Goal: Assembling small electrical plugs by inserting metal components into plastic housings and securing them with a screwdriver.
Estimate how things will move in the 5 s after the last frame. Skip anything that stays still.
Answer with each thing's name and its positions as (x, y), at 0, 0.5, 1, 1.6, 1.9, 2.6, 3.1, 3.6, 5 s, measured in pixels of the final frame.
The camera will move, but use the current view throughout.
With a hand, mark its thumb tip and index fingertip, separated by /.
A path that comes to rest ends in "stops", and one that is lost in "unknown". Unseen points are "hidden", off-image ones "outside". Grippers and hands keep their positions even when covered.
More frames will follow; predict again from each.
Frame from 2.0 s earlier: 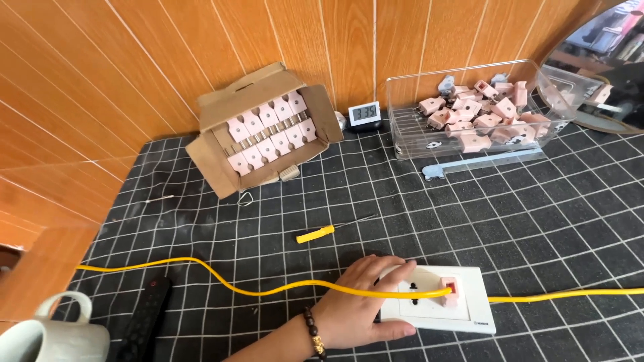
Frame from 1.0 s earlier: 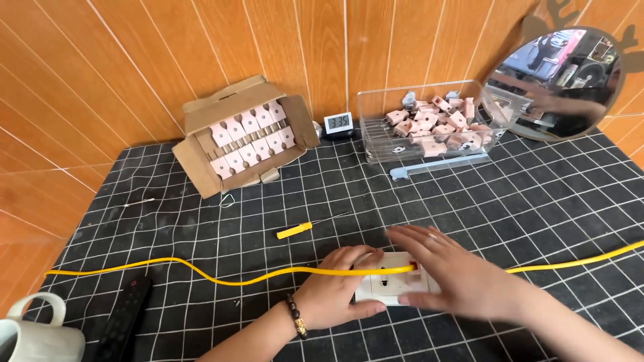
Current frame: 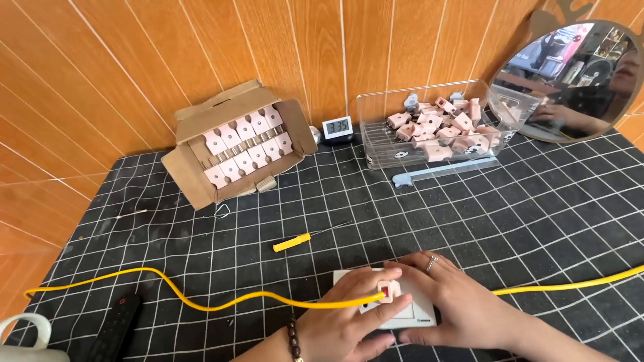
white power socket box: (390, 302) (389, 294) (392, 292) (396, 276) stops
pink plug body: (388, 292) (370, 280) (371, 281) (376, 270) stops
yellow cable for the plug: (206, 309) (196, 305) (198, 305) (204, 294) stops
left hand: (393, 337)/(408, 299) (370, 296)/(392, 289) (374, 300)/(391, 291) (380, 305)/(371, 249) (381, 307)/(375, 256) (382, 308)/(365, 242) (381, 308)/(367, 243) stops
right hand: (399, 339)/(387, 272) (407, 332)/(389, 262) (411, 329)/(390, 260) (414, 311)/(400, 233) (414, 309)/(396, 245) (415, 309)/(397, 240) (414, 309)/(397, 242) stops

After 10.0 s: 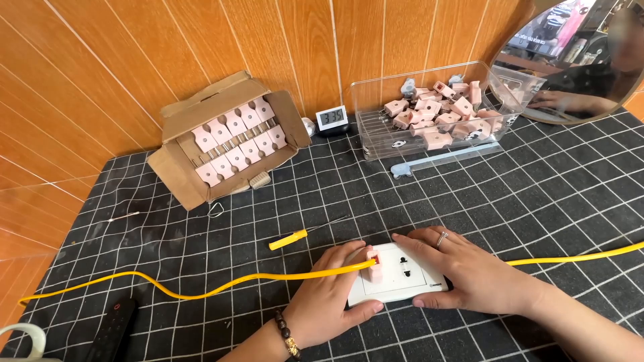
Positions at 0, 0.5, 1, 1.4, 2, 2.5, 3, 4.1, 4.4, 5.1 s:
white power socket box: (396, 273) (397, 273) (401, 263) (394, 277) (403, 254) (493, 182) (527, 163) (532, 170) stops
pink plug body: (373, 266) (373, 266) (372, 264) (364, 272) (359, 278) (361, 283) (365, 279) (390, 268) (386, 280) (385, 280)
yellow cable for the plug: (198, 297) (198, 297) (198, 297) (195, 305) (181, 298) (180, 300) (181, 306) (188, 268) (186, 261) (193, 261)
left hand: (378, 303)/(372, 249) (378, 303)/(374, 253) (378, 298)/(371, 249) (354, 273)/(357, 257) (353, 289)/(355, 261) (358, 295)/(360, 266) (360, 292)/(362, 263) (368, 295)/(370, 266) (376, 305)/(368, 274) (368, 290)/(373, 266)
right hand: (414, 305)/(395, 238) (413, 304)/(394, 239) (414, 306)/(397, 236) (413, 317)/(392, 249) (417, 290)/(408, 223) (477, 203)/(530, 193) (484, 191)/(533, 158) (392, 293)/(389, 263) (383, 299)/(390, 266) (395, 289)/(396, 271)

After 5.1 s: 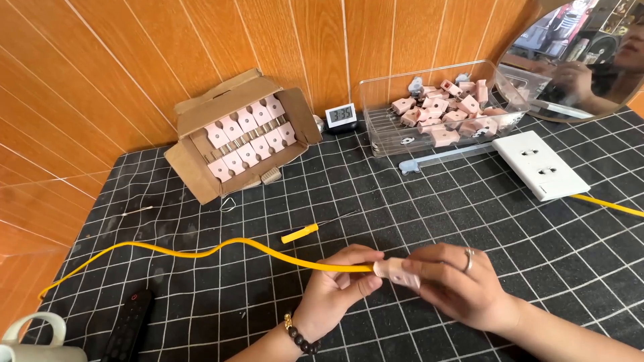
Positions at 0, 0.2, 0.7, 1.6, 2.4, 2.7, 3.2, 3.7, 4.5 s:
pink plug body: (396, 271) (398, 266) (397, 286) (416, 306) (430, 236) (424, 233) (414, 227) (412, 221) (409, 230)
yellow cable for the plug: (209, 252) (211, 256) (209, 263) (215, 275) (227, 273) (225, 266) stops
yellow screwdriver: (311, 229) (311, 229) (311, 229) (313, 228) (361, 259) (347, 249) (353, 254) (351, 244) (342, 242)
left hand: (380, 281)/(384, 258) (382, 286)/(382, 259) (383, 283)/(377, 282) (304, 247)/(314, 221) (357, 266)/(361, 249) (342, 250)/(355, 243) (354, 260)/(365, 251) (346, 252)/(357, 236) (342, 246)/(346, 233)
right hand: (407, 280)/(408, 262) (401, 289)/(404, 248) (403, 307)/(407, 291) (412, 251)/(403, 239) (437, 256)/(416, 225) (437, 247)/(407, 218) (426, 238)/(402, 211) (418, 233)/(400, 213) (414, 243)/(396, 222)

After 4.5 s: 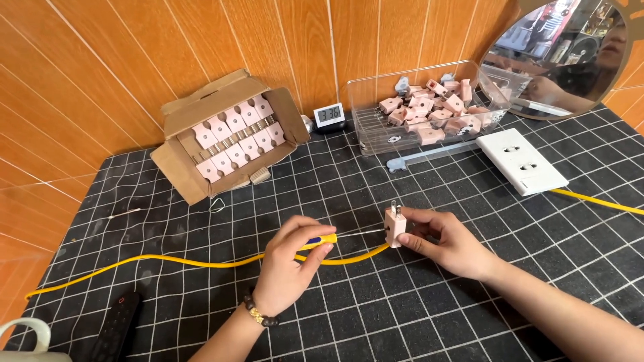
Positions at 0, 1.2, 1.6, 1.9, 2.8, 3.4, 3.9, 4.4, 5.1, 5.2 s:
pink plug body: (394, 226) (394, 227) (395, 227) (397, 226) (396, 227) (395, 230) (394, 230) (392, 239) (399, 223) (402, 224)
left hand: (329, 243)/(333, 230) (329, 245)/(333, 227) (334, 248)/(335, 231) (333, 250)/(337, 236) (330, 246)/(336, 228) (326, 243)/(332, 241) (323, 240)/(330, 239) (323, 241)/(327, 234) (338, 253)/(342, 241) (340, 255)/(343, 239)
right hand: (400, 238)/(382, 219) (399, 242)/(384, 216) (398, 243)/(383, 217) (401, 239)/(388, 216) (400, 241)/(387, 214) (399, 244)/(387, 214) (398, 245)/(385, 218) (394, 256)/(380, 225) (399, 238)/(394, 217) (397, 241)/(394, 220)

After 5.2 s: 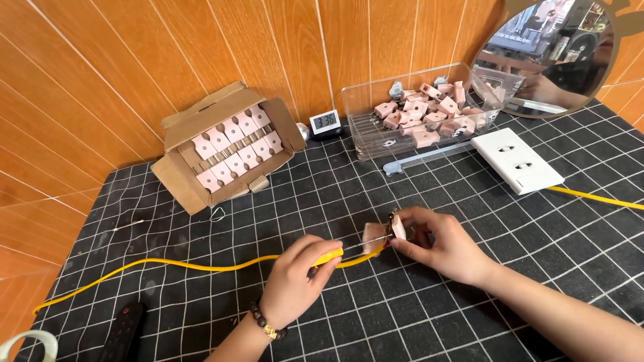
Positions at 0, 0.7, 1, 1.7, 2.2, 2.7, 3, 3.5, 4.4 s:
pink plug body: (397, 227) (397, 231) (418, 204) (412, 211) (409, 215) stops
yellow screwdriver: (334, 254) (340, 283) (334, 277) (339, 293) (333, 269) (333, 249) (332, 250) (335, 250) (345, 285)
metal plug prong: hidden hidden (371, 201) (384, 225) (385, 229) (389, 217) (392, 219) (395, 217) (390, 222)
left hand: (337, 260)/(339, 245) (350, 276)/(346, 267) (342, 262)/(340, 261) (350, 277)/(347, 276) (350, 275)/(340, 240) (335, 252)/(339, 242) (326, 255)/(343, 242) (330, 256)/(337, 239) (351, 279)/(347, 272)
right hand: (394, 245)/(390, 224) (398, 243)/(386, 226) (412, 214)/(407, 199) (389, 254)/(379, 228) (397, 239)/(388, 232) (402, 232)/(395, 231) stops

